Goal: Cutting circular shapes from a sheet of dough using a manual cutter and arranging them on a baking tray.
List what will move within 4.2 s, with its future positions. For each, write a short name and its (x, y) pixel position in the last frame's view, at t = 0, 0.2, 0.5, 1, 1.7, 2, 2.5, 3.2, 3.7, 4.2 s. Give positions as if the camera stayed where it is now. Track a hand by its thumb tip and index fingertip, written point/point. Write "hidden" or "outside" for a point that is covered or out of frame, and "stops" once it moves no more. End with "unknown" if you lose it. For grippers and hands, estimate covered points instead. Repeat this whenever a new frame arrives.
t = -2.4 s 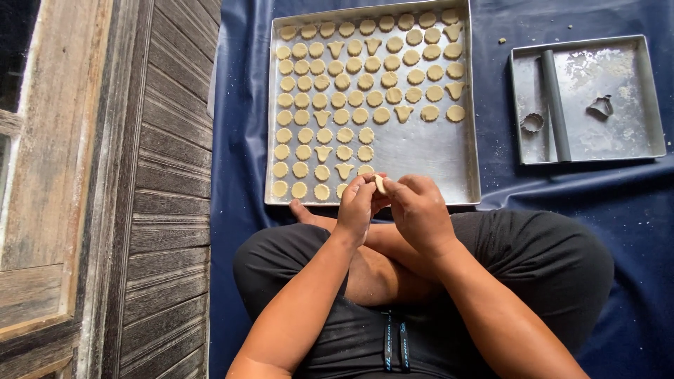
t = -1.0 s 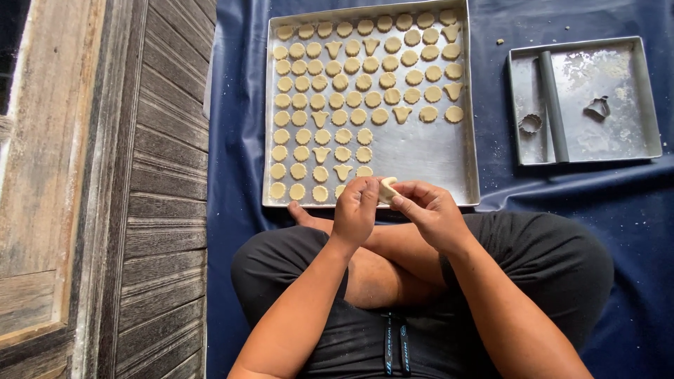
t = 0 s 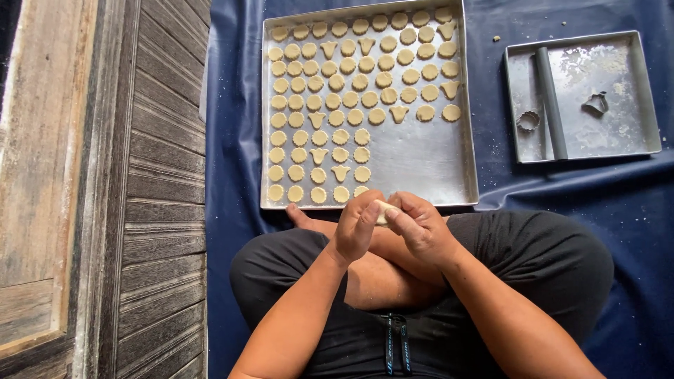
pale lump of dough: (384, 212) (388, 207) (385, 209) (391, 197) (390, 204) (392, 195) (384, 189) (383, 189) (387, 193) (388, 194)
left hand: (380, 203)/(385, 225) (388, 211)/(384, 225) (383, 214)/(385, 226) (390, 206)/(392, 218) (387, 205)/(388, 223) (392, 199)/(391, 215) (391, 195)/(390, 203) (387, 204)/(385, 182) (391, 199)/(393, 198) (392, 198)/(395, 197)
right hand: (390, 206)/(394, 225) (396, 201)/(397, 221) (394, 202)/(398, 224) (403, 189)/(399, 205) (396, 193)/(397, 210) (394, 188)/(393, 203) (397, 188)/(393, 192) (385, 191)/(386, 185) (391, 187)/(389, 187) (388, 192)/(385, 189)

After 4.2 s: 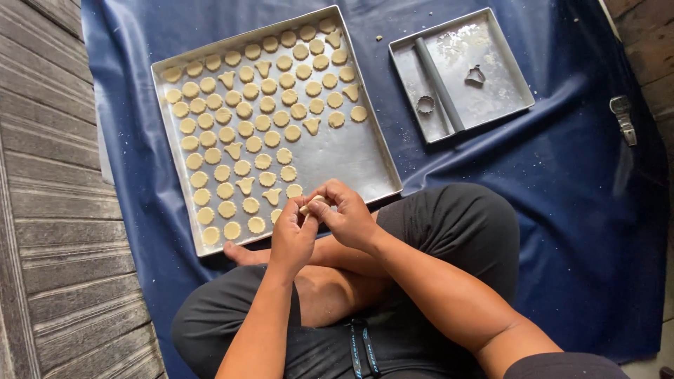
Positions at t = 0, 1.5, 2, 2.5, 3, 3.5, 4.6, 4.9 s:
pale lump of dough: (312, 205) (303, 207) (301, 219) (299, 215) (298, 212) (311, 202) (306, 198) (315, 205)
left hand: (317, 208)/(320, 206) (310, 208)/(314, 208) (291, 205)/(301, 209) (279, 197)/(294, 224) (285, 196)/(298, 220) (300, 200)/(304, 209) (311, 203)/(313, 205) (323, 210)/(322, 204)
right hand: (311, 204)/(308, 201) (308, 207)/(310, 189) (299, 221)/(304, 221) (297, 228)/(302, 232) (301, 215)/(306, 228) (305, 199)/(310, 207) (310, 194)/(309, 188) (316, 192)/(312, 189)

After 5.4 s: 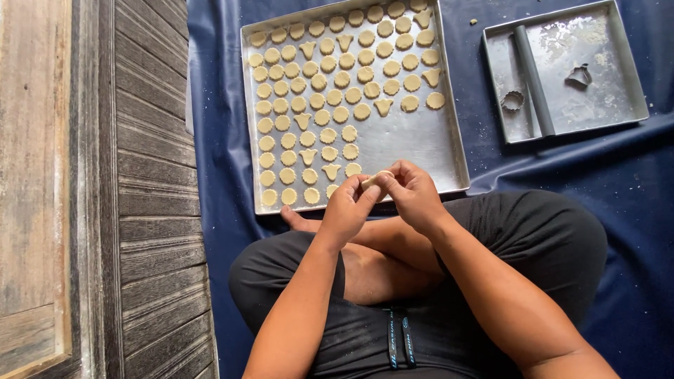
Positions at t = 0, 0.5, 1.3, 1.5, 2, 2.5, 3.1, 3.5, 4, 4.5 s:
pale lump of dough: (375, 181) (371, 193) (362, 195) (363, 184) (387, 168) (386, 167) (396, 153) stops
grey pipe rolling pin: (534, 81) (534, 81) (534, 81) (534, 81) (534, 81) (534, 81) (524, 39) (379, 146) (373, 161) (370, 156)
left hand: (375, 188)/(379, 186) (351, 174)/(362, 194) (341, 172)/(359, 192) (337, 171)/(359, 182) (339, 160)/(351, 165) (388, 186)/(380, 170) (378, 161)/(371, 145) (332, 141)/(332, 144) (349, 179)/(338, 170) (344, 175)/(335, 171)
right hand: (375, 175)/(375, 181) (360, 185)/(364, 199) (368, 182)/(366, 202) (373, 173)/(369, 180) (416, 122)/(425, 120) (522, 106)/(550, 90) (516, 88)/(526, 74) (413, 153)/(405, 144) (413, 165)/(405, 151) (382, 178)/(398, 142)

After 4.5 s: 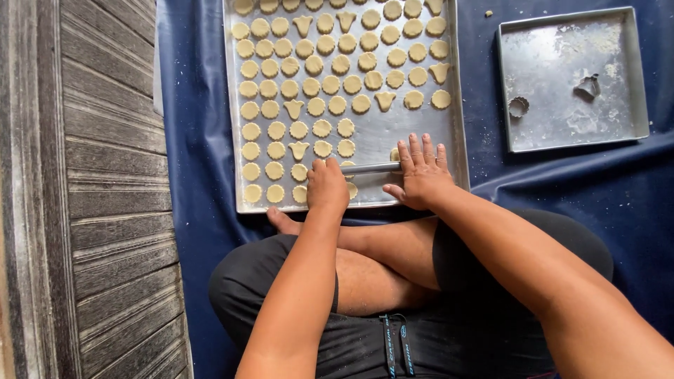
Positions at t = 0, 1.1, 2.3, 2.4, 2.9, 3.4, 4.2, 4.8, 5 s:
grey pipe rolling pin: (377, 168) (382, 133) (388, 196) (384, 197) (386, 200) (383, 204) (388, 188) (385, 153) (386, 153)
left hand: (340, 177)/(331, 172) (347, 168)/(336, 147) (367, 193)/(355, 172) (369, 193)/(361, 180) (376, 198)/(367, 190) (363, 180)/(351, 168) (360, 185)/(360, 181) (361, 166)/(353, 150) (357, 166)/(348, 149)
right hand: (384, 186)/(404, 145) (360, 124)/(391, 93) (379, 188)/(408, 171) (389, 178)/(411, 171) (395, 170)/(410, 162) (416, 166)/(421, 154) (410, 193)/(414, 184) (409, 162)/(415, 149) (392, 168)/(409, 141)

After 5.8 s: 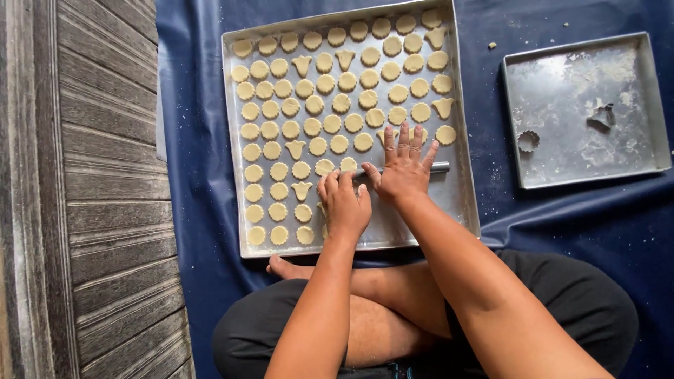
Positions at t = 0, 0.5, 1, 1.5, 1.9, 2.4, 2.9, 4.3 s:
grey pipe rolling pin: (392, 171) (394, 191) (393, 199) (393, 191) (392, 170) (395, 186) (396, 204) (392, 193)
left hand: (363, 187)/(353, 176) (363, 196)/(357, 180) (360, 207)/(356, 196) (361, 199)/(360, 187) (361, 190)/(359, 175) (362, 199)/(360, 180) (368, 216)/(363, 196) (374, 209)/(372, 183)
right hand: (364, 164)/(390, 129) (366, 219)/(398, 179) (371, 239)/(401, 197) (372, 211)/(400, 178) (371, 163)/(397, 134) (372, 211)/(403, 174) (379, 239)/(407, 199) (386, 219)/(404, 183)

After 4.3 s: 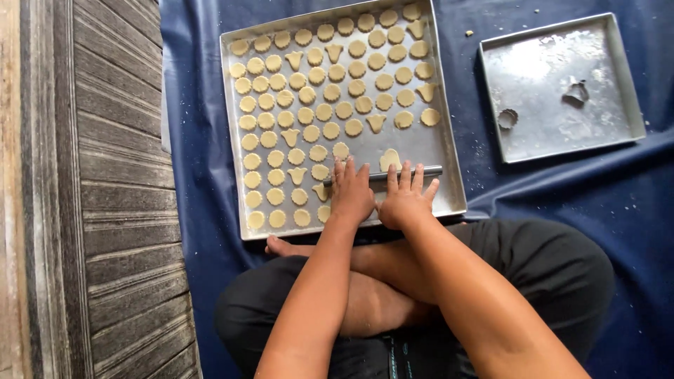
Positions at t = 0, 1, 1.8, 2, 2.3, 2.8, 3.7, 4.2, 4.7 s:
grey pipe rolling pin: (383, 176) (349, 202) (334, 175) (333, 176) (334, 176) (329, 175) (330, 178) (353, 185) (368, 180)
left hand: (367, 191)/(365, 168) (346, 191)/(343, 188) (322, 195)/(311, 188) (321, 195)/(310, 189) (319, 196)/(310, 187) (317, 194)/(308, 186) (317, 194)/(308, 189) (339, 193)/(333, 187) (360, 185)/(357, 174)
right hand: (379, 199)/(394, 167) (388, 177)/(410, 166) (395, 175)/(406, 170) (398, 169)/(408, 161) (391, 167)/(400, 154) (404, 159)/(401, 151) (400, 160)/(397, 154) (411, 145)/(409, 138) (395, 183)/(393, 171)

